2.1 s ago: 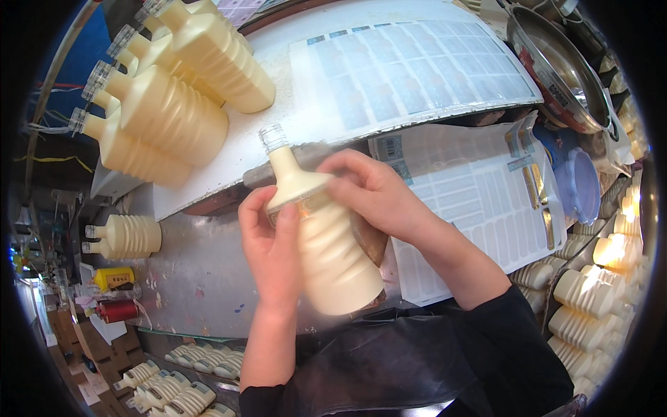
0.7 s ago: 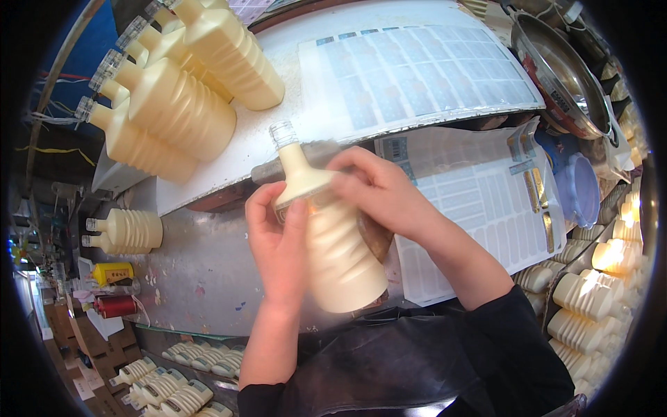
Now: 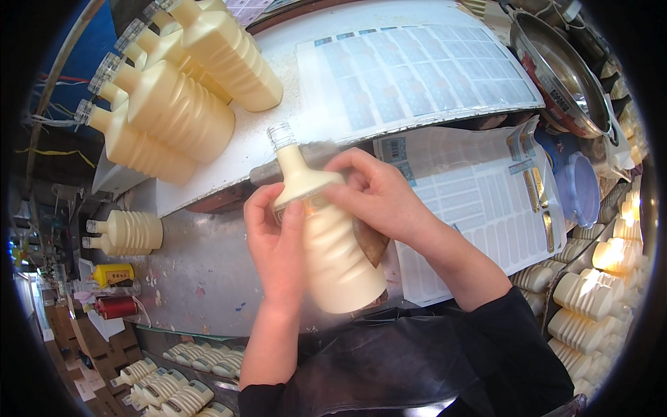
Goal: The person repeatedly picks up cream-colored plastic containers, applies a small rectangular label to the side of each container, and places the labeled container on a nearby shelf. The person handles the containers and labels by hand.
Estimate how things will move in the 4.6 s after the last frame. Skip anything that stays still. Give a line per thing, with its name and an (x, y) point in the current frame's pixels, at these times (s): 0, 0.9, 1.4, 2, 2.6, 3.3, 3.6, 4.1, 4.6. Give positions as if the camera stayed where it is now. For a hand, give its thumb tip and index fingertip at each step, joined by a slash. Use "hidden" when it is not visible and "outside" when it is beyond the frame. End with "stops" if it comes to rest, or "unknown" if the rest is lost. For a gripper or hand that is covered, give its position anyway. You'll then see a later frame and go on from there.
cream ribbed bottle: (330, 240) (332, 242) (329, 238) (331, 239) (332, 238) (332, 237) (331, 237) (332, 236) (320, 249)
brown scraper card: (372, 240) (333, 185) (378, 238) (379, 237) (384, 239) (362, 242) (360, 245) (375, 207) (287, 215)
gold label strip: (311, 203) (312, 207) (314, 202) (315, 202) (315, 192) (313, 196) (312, 197) (325, 193) (328, 190)
left hand: (297, 204)/(280, 187) (293, 202)/(280, 184) (268, 198)/(293, 184) (270, 198)/(296, 185) (324, 223)/(294, 181) (293, 195)/(300, 184) (289, 193)/(300, 184) (287, 195)/(297, 185) (273, 198)/(293, 183)
right hand: (328, 192)/(330, 178) (347, 186)/(342, 158) (333, 183)/(330, 176) (334, 184)/(330, 175) (343, 192)/(345, 161) (316, 196)/(329, 162) (315, 196)/(328, 165) (361, 154)/(347, 155) (313, 255)/(282, 238)

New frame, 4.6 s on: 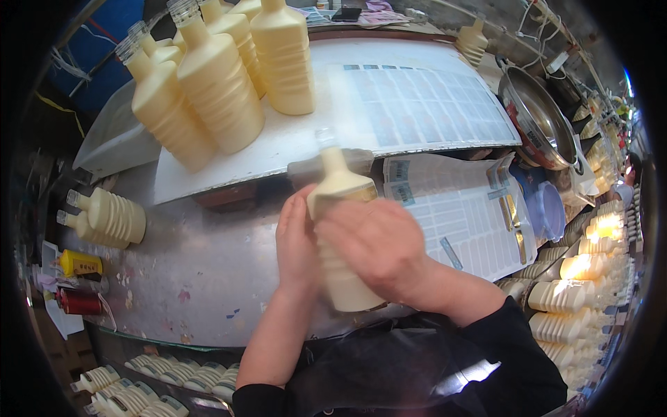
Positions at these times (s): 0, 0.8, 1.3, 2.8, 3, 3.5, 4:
cream ribbed bottle: (336, 250) (353, 245) (348, 245) (353, 235) (350, 237) (347, 236) (339, 249)
brown scraper card: (331, 205) (340, 169) (328, 155) (359, 157) (344, 162) (364, 160) hidden
gold label strip: (349, 195) hidden hidden (333, 205) (328, 206) (333, 202) hidden
left hand: (296, 196)/(315, 186) (321, 200)/(320, 188) (296, 202)/(318, 184) (351, 237)/(306, 194) (357, 245)/(302, 192) (354, 247)/(312, 208) (365, 242)/(323, 209)
right hand: (348, 246)/(327, 226) (351, 167)/(347, 137) (342, 166)/(334, 139) (367, 158)/(367, 122) (355, 165)/(349, 134) (371, 159)/(369, 133) (314, 169)/(308, 150)

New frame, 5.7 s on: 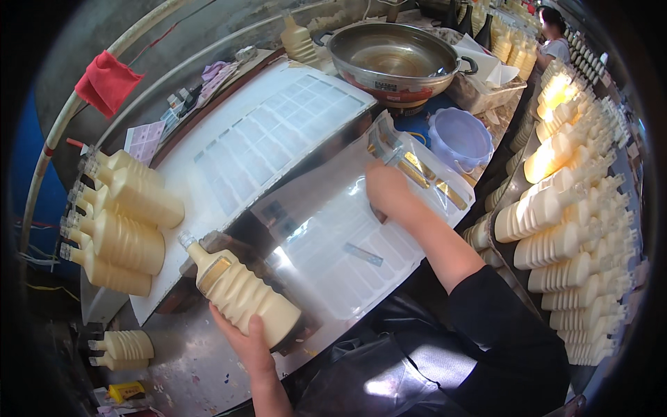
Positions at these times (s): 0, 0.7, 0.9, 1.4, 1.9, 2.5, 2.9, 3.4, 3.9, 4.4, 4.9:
brown scraper card: (378, 214) (410, 258) (419, 271) hidden hidden (339, 326) (335, 323) (334, 322) (335, 316) (336, 322) (337, 323)
gold label strip: (214, 274) (213, 268) (211, 269) (215, 265) (217, 265) (219, 265) stops
translucent label with gold emblem: (375, 152) (381, 213) (394, 238) (410, 263) (255, 342) (260, 335) stops
left hand: (253, 317)/(215, 300) (250, 313)/(214, 297) (249, 311)/(212, 297) (247, 324)/(224, 307) (240, 334)/(235, 311) (252, 330)/(237, 313) (261, 328)/(236, 314) (260, 329)/(235, 315) (254, 330)/(235, 314) (260, 332)/(235, 314) (262, 330)/(235, 314)
right hand: (376, 190)/(373, 177) (390, 243)/(378, 228) (404, 248)/(393, 230) (419, 270)/(416, 258) (297, 331)/(274, 324) (304, 302)/(295, 282) (288, 303)/(287, 288) stops

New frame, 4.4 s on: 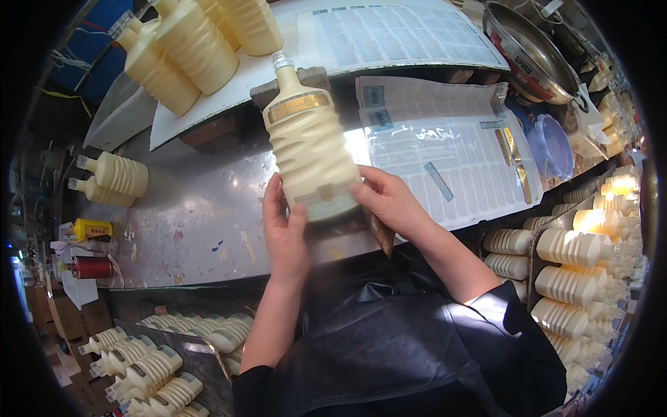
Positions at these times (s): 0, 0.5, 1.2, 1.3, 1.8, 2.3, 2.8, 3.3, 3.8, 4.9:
brown scraper card: (382, 234) (383, 234) (374, 174) (351, 186) (383, 199) (385, 228) (383, 194) (377, 198) (362, 207) (343, 205)
left hand: (302, 204)/(278, 173) (303, 203)/(278, 173) (304, 202)/(277, 174) (302, 202)/(277, 175) (267, 206)/(279, 178) (284, 204)/(279, 177) (273, 199)/(278, 174) (291, 191)/(281, 170) (331, 211)/(292, 176) (329, 207)/(285, 179)
right hand: (348, 186)/(341, 176) (349, 186)/(342, 176) (376, 165)/(365, 156) (362, 183)/(356, 164) (385, 182)/(373, 171) (357, 183)/(347, 167) (379, 165)/(363, 164) (375, 187)/(376, 174) (362, 201)/(365, 180) (348, 204)/(350, 185)

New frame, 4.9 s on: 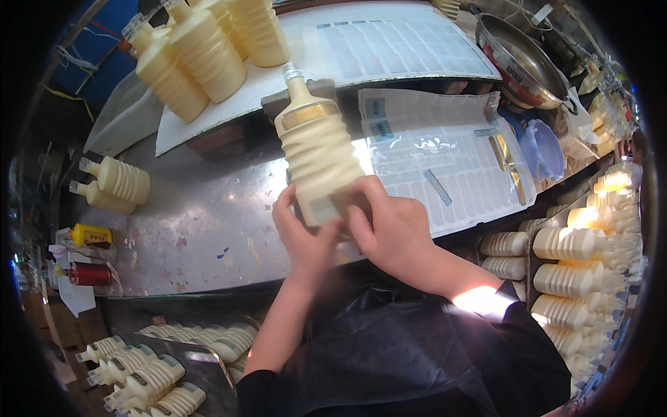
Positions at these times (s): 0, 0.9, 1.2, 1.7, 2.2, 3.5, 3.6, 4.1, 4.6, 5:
brown scraper card: (351, 208) (378, 202) (350, 201) (329, 204) hidden (380, 198) (377, 198) (365, 196) (379, 201) (392, 205)
translucent label with gold emblem: (326, 203) (330, 199) (322, 200) (331, 196) (340, 193) (335, 197) (335, 197) (330, 198) hidden hidden
left hand: (336, 212)/(293, 186) (308, 200)/(287, 185) (298, 200)/(288, 185) (287, 199)/(294, 187) (265, 205)/(295, 187) (311, 201)/(293, 180) (303, 202)/(293, 179) (311, 203)/(294, 181) (322, 212)/(303, 182) (332, 212)/(297, 174)
right hand: (356, 207)/(358, 190) (381, 190)/(384, 176) (368, 213)/(364, 203) (328, 238)/(321, 225) (305, 253)/(303, 248) (383, 193)/(380, 172) (384, 191)/(382, 171) (374, 196)/(370, 175) (350, 235)/(340, 226) (408, 201)/(397, 193)

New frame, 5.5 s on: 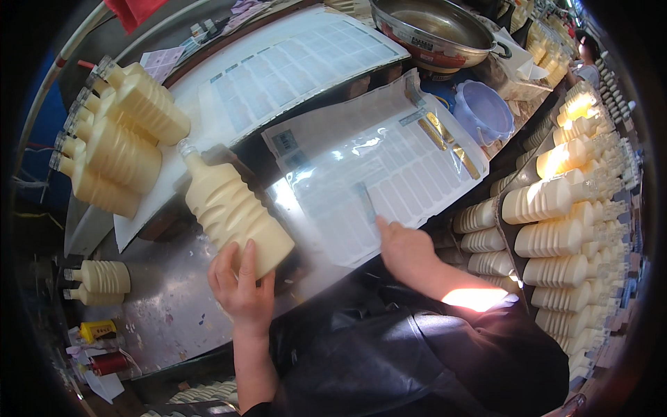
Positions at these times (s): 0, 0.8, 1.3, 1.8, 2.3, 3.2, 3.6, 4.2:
cream ribbed bottle: (233, 214) (234, 216) (240, 214) (242, 223) (244, 220) (244, 224) (244, 221) (246, 218)
brown scraper card: hidden hidden (396, 240) (346, 218) (287, 191) (283, 214) (287, 203) (286, 207)
blue-gray label strip: (367, 202) (369, 225) (355, 219) (206, 201) (230, 191) (225, 198) (228, 191) (232, 190)
left hand: (264, 268)/(250, 242) (269, 265)/(235, 243) (241, 232)/(203, 216) (208, 215)/(198, 199) (206, 200)/(205, 194) (202, 208)/(201, 197) (198, 211)/(204, 196) (205, 203)/(207, 194)
right hand: (386, 243)/(380, 221) (392, 258)/(382, 241) (354, 215)/(353, 220) (243, 195)/(226, 198) (262, 171)/(245, 173) (236, 178)/(242, 172) (240, 164)/(241, 167) (238, 174)/(245, 168)

